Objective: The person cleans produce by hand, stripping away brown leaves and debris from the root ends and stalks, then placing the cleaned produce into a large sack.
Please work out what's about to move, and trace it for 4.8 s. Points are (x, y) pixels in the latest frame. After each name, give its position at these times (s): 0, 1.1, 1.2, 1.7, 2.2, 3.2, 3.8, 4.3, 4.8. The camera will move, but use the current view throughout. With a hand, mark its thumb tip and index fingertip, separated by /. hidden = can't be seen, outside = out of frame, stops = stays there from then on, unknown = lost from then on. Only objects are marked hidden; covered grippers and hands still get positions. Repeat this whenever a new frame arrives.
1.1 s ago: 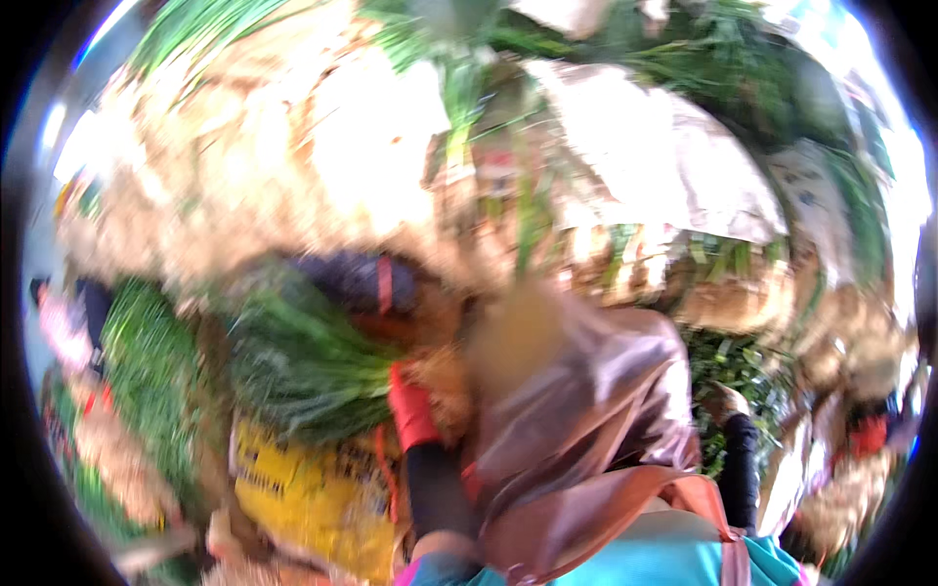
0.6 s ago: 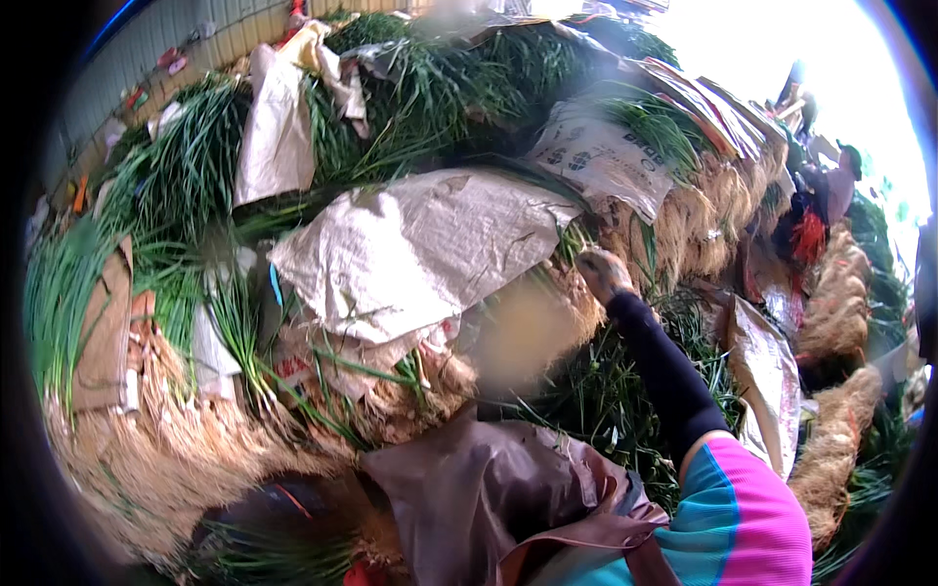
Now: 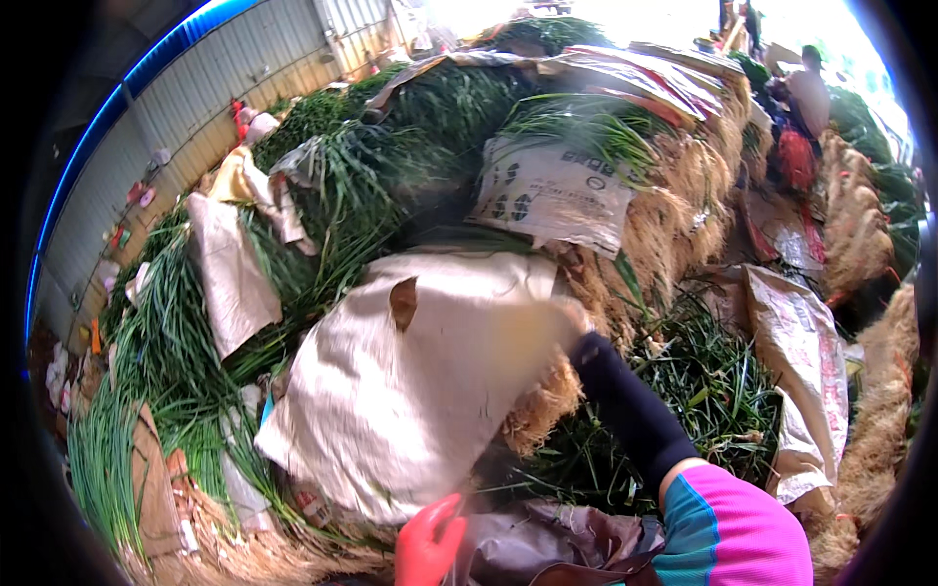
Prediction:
white woven sack with brown patch: (410, 381) (549, 351) (632, 319) (785, 375) (773, 384) stops
white sack with dark printed logos: (554, 190) (554, 190) (554, 190) (554, 190) (554, 190) (554, 190) (554, 190) (536, 197) (541, 176)
plain beige woven sack: hidden hidden hidden hidden hidden hidden (467, 252) (440, 301) (434, 296)
left hand: (461, 521)/(456, 500) (532, 476)/(495, 432) (561, 479)/(540, 434) (643, 494)/(642, 458) (617, 501)/(614, 466) (518, 473)/(508, 444) (497, 400)/(478, 370) (467, 320)/(459, 320) (458, 319)/(466, 332)
right hand: (537, 313)/(543, 320) (736, 304)/(739, 284) (788, 300)/(791, 284) (875, 414)/(878, 408) (651, 337)/(643, 321) (537, 221)/(541, 219) (499, 308)/(498, 306) (550, 262)/(544, 243) (567, 205)/(568, 187)

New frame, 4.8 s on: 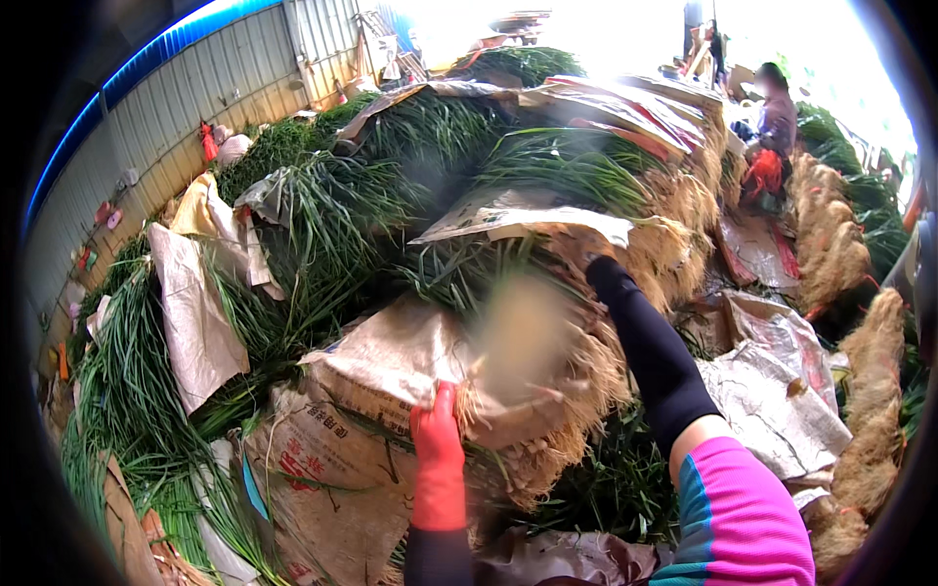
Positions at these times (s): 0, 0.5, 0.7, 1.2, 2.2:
white sack with dark printed logos: (520, 217) (540, 240) stops
plain beige woven sack: (418, 359) (386, 452) (365, 478) (337, 528) (335, 549)
loose bunch of green onions: (484, 286) (473, 345) (463, 353) (413, 414) (416, 434)
left hand: (447, 384)/(455, 395) (339, 508)/(332, 496) (298, 534)/(298, 521) outside (489, 554)/(490, 556)
right hand: (549, 248)/(550, 228) (555, 337)/(576, 308) (513, 371)/(529, 326) (477, 378)/(470, 348) (471, 564)/(471, 552)

